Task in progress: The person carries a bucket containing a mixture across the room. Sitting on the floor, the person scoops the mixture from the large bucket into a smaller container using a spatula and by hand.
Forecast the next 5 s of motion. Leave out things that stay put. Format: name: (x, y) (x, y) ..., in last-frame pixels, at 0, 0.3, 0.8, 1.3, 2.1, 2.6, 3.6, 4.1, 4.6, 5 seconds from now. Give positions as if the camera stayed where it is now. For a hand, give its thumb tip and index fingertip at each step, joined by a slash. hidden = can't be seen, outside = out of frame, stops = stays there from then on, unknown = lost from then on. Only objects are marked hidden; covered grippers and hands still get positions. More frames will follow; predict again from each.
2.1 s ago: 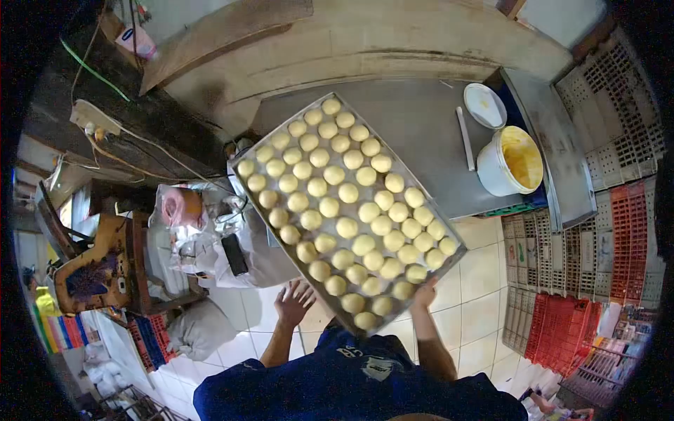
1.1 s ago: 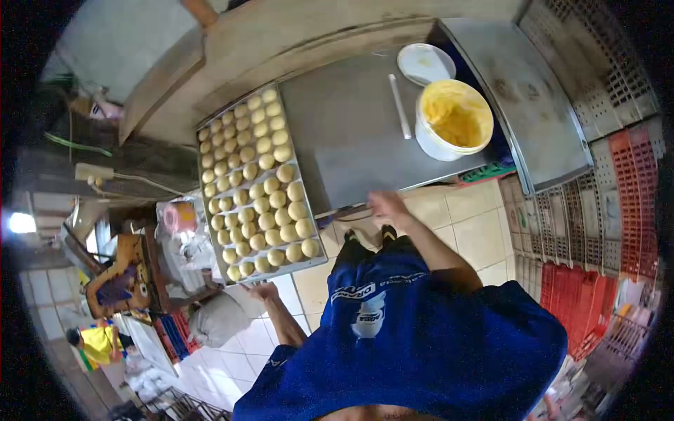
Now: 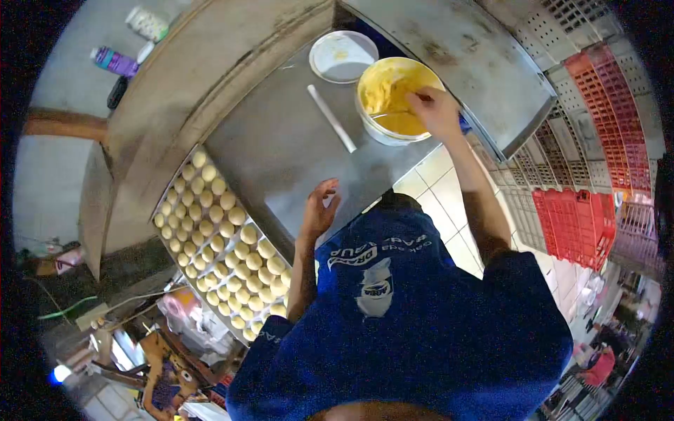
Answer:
metal spoon: (391, 114) (380, 114) (416, 86) (437, 92) (396, 100) (397, 106) (434, 94) (431, 130) (456, 116) (471, 122)
left hand: (338, 197)/(336, 182) (330, 197)/(326, 184) (344, 201)/(339, 191) (426, 95)/(431, 90) (403, 106)/(402, 102) (402, 111)/(401, 108) (423, 125)/(426, 119) (370, 118)/(359, 110) (354, 118)/(365, 119) (346, 120)/(360, 120)
right hand: (411, 97)/(412, 96) (381, 113)/(377, 109) (411, 96)/(413, 90) (449, 90)/(445, 83) (460, 116)/(449, 98) (452, 156)/(454, 136) (450, 118)/(434, 126) (443, 145)/(438, 153) (478, 131)/(472, 125) (500, 131)/(491, 124)

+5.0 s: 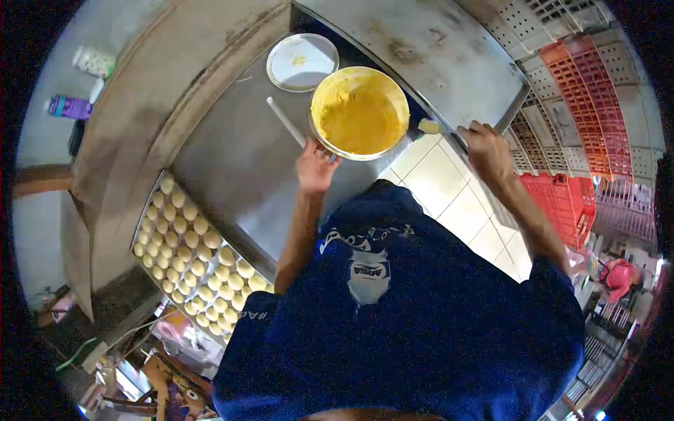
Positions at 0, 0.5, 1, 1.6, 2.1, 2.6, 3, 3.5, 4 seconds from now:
small white bucket of yellow mixture: (359, 114) (359, 114) (359, 114) (359, 114) (358, 112) (438, 214) (517, 289) (516, 333) (548, 317)
metal spoon: (439, 129) (344, 89) (283, 43) (298, 75) (298, 75) (298, 75) hidden hidden hidden
white rolling pin: (288, 123) (288, 123) (288, 123) (285, 119) (300, 132) (300, 132) (300, 132) (300, 132) hidden
left hand: (307, 138)/(321, 135) (297, 156)/(309, 152) (263, 227)/(267, 223) (256, 234)/(261, 230) (303, 212)/(312, 212) (369, 239)/(374, 237) (407, 255)/(403, 254) (509, 230)/(504, 228) (575, 275)/(572, 273)
right hand: (471, 140)/(462, 132) (377, 88)/(370, 84) (291, 55)/(291, 55) (281, 114)/(282, 111) (419, 145)/(395, 144) (502, 243)/(489, 252) (524, 305)/(520, 304) (521, 345)/(519, 343) (550, 330)/(549, 326)

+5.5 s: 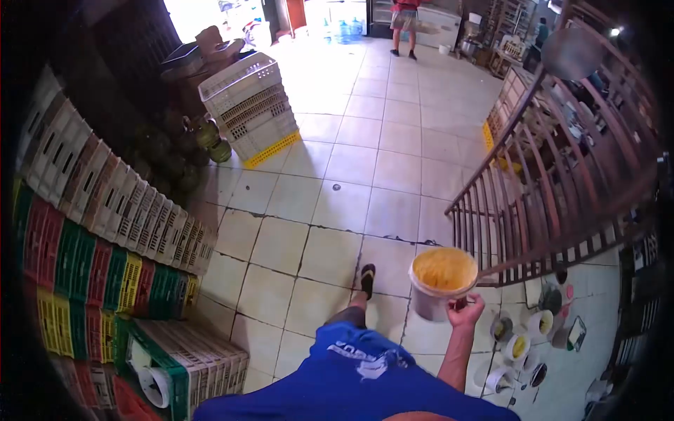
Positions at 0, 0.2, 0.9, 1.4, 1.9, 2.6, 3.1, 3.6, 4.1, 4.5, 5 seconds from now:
small white bucket of yellow mixture: (442, 282) (451, 193) (463, 78) (483, 60) (490, 48) (519, 51) (537, 59) (546, 56) (545, 52) (539, 50) (528, 49)
left hand: (290, 369)/(289, 371) (310, 306)/(309, 306) (381, 135)/(380, 139) (409, 75)/(409, 77) (440, 55)/(439, 57) (477, 43)/(476, 44) (497, 60)/(496, 62) (522, 56)/(521, 58) (539, 46)/(540, 48) (536, 43)/(537, 45) (530, 41)/(531, 43)
right hand: (471, 292)/(466, 294) (480, 197)/(475, 199) (481, 74)/(477, 76) (493, 57)/(491, 59) (500, 46)/(498, 47) (525, 51)/(524, 50) (541, 57)/(540, 59) (550, 56)/(550, 57) (550, 52)/(549, 52) (545, 50)/(544, 49) (541, 57)/(539, 56)

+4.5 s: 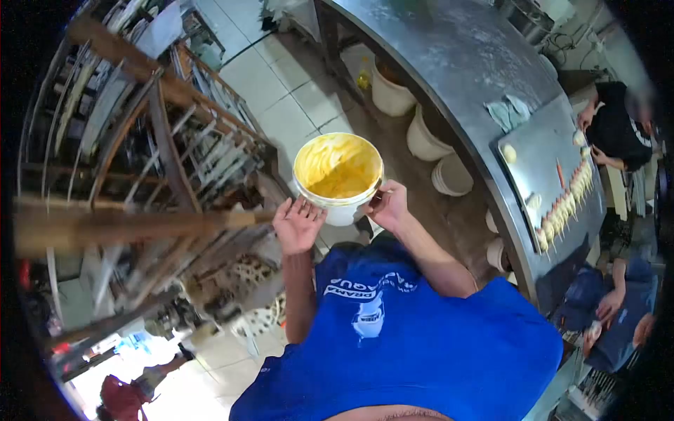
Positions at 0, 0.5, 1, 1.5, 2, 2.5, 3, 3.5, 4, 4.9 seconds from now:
small white bucket of yellow mixture: (338, 177) (289, 76) (279, 31) (272, 27) (282, 39) (348, 95) (429, 212) (456, 339) outside (267, 383)
large white bucket of yellow mixture: (392, 92) (392, 92) (378, 94) (364, 98) (368, 146) (379, 271) (354, 352) (314, 384) (297, 353) (302, 352)
left hand: (290, 199)/(304, 198) (257, 81)/(269, 86) (253, 29)/(257, 33) (261, 27)/(261, 27) (265, 38)/(264, 36) (361, 114)/(359, 112) (443, 265)/(443, 261) (463, 353)/(461, 349) outside (254, 392)/(262, 393)
right hand: (385, 183)/(376, 186) (363, 80)/(352, 85) (394, 85)/(392, 82) (356, 102)/(353, 94) (354, 160)/(357, 152) (359, 295)/(373, 287) (340, 362)/(348, 355) (303, 389)/(306, 384) (300, 353)/(304, 353) (312, 388)/(311, 385)

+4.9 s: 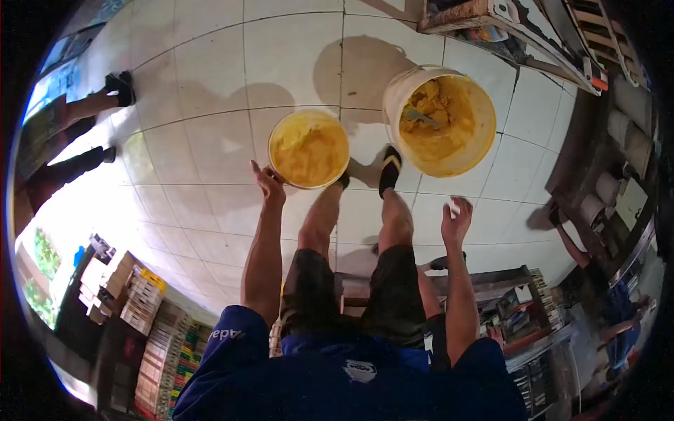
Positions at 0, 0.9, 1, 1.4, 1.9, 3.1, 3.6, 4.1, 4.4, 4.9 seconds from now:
small white bucket of yellow mixture: (309, 148) (329, 79) (342, 77) (350, 85) (350, 85) (356, 125) (358, 144) stops
large white bucket of yellow mixture: (441, 122) (441, 122) (441, 122) (441, 122) (441, 122) (441, 122) (441, 121) (428, 91) (403, 103) (389, 105)
blue-handled spatula: (420, 117) (420, 117) (420, 117) (413, 114) (410, 116) (474, 173) (454, 187) (445, 158) (438, 164) (421, 150)
left hand: (249, 162)/(270, 173) (273, 90)/(298, 89) (290, 84)/(313, 86) (312, 99)/(323, 109) (390, 133)/(389, 111) (348, 88)/(349, 95) (411, 72)/(413, 82) (424, 57)/(409, 65) (397, 112)/(400, 85) (389, 101)/(396, 78)
right hand: (447, 208)/(452, 200) (438, 152)/(442, 144) (436, 139)/(440, 129) (426, 122)/(427, 114) (416, 129)/(415, 119) (461, 184)/(466, 179) (449, 188)/(451, 182) (437, 158)/(438, 152) (427, 165)/(427, 163) (416, 162)/(418, 158)

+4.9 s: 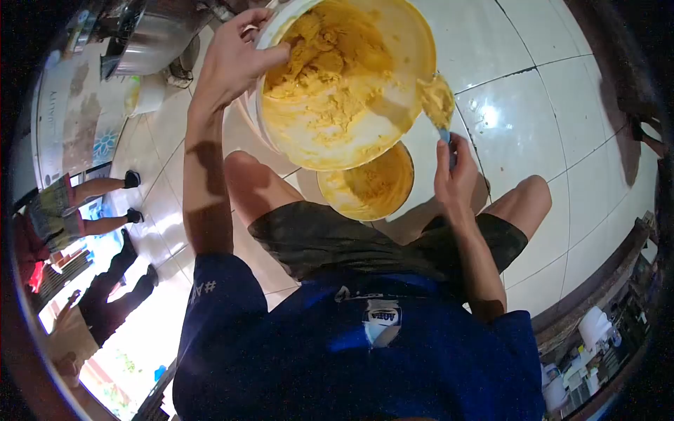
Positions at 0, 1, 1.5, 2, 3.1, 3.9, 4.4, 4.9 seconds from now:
blue-handled spatula: (441, 118) (330, 119) (354, 151) (382, 189) hidden (360, 112) hidden hidden
left hand: (285, 47)/(276, 17) (272, 51)/(268, 36) unknown
right hand: (446, 142)/(449, 137) (334, 119)/(340, 120) unknown

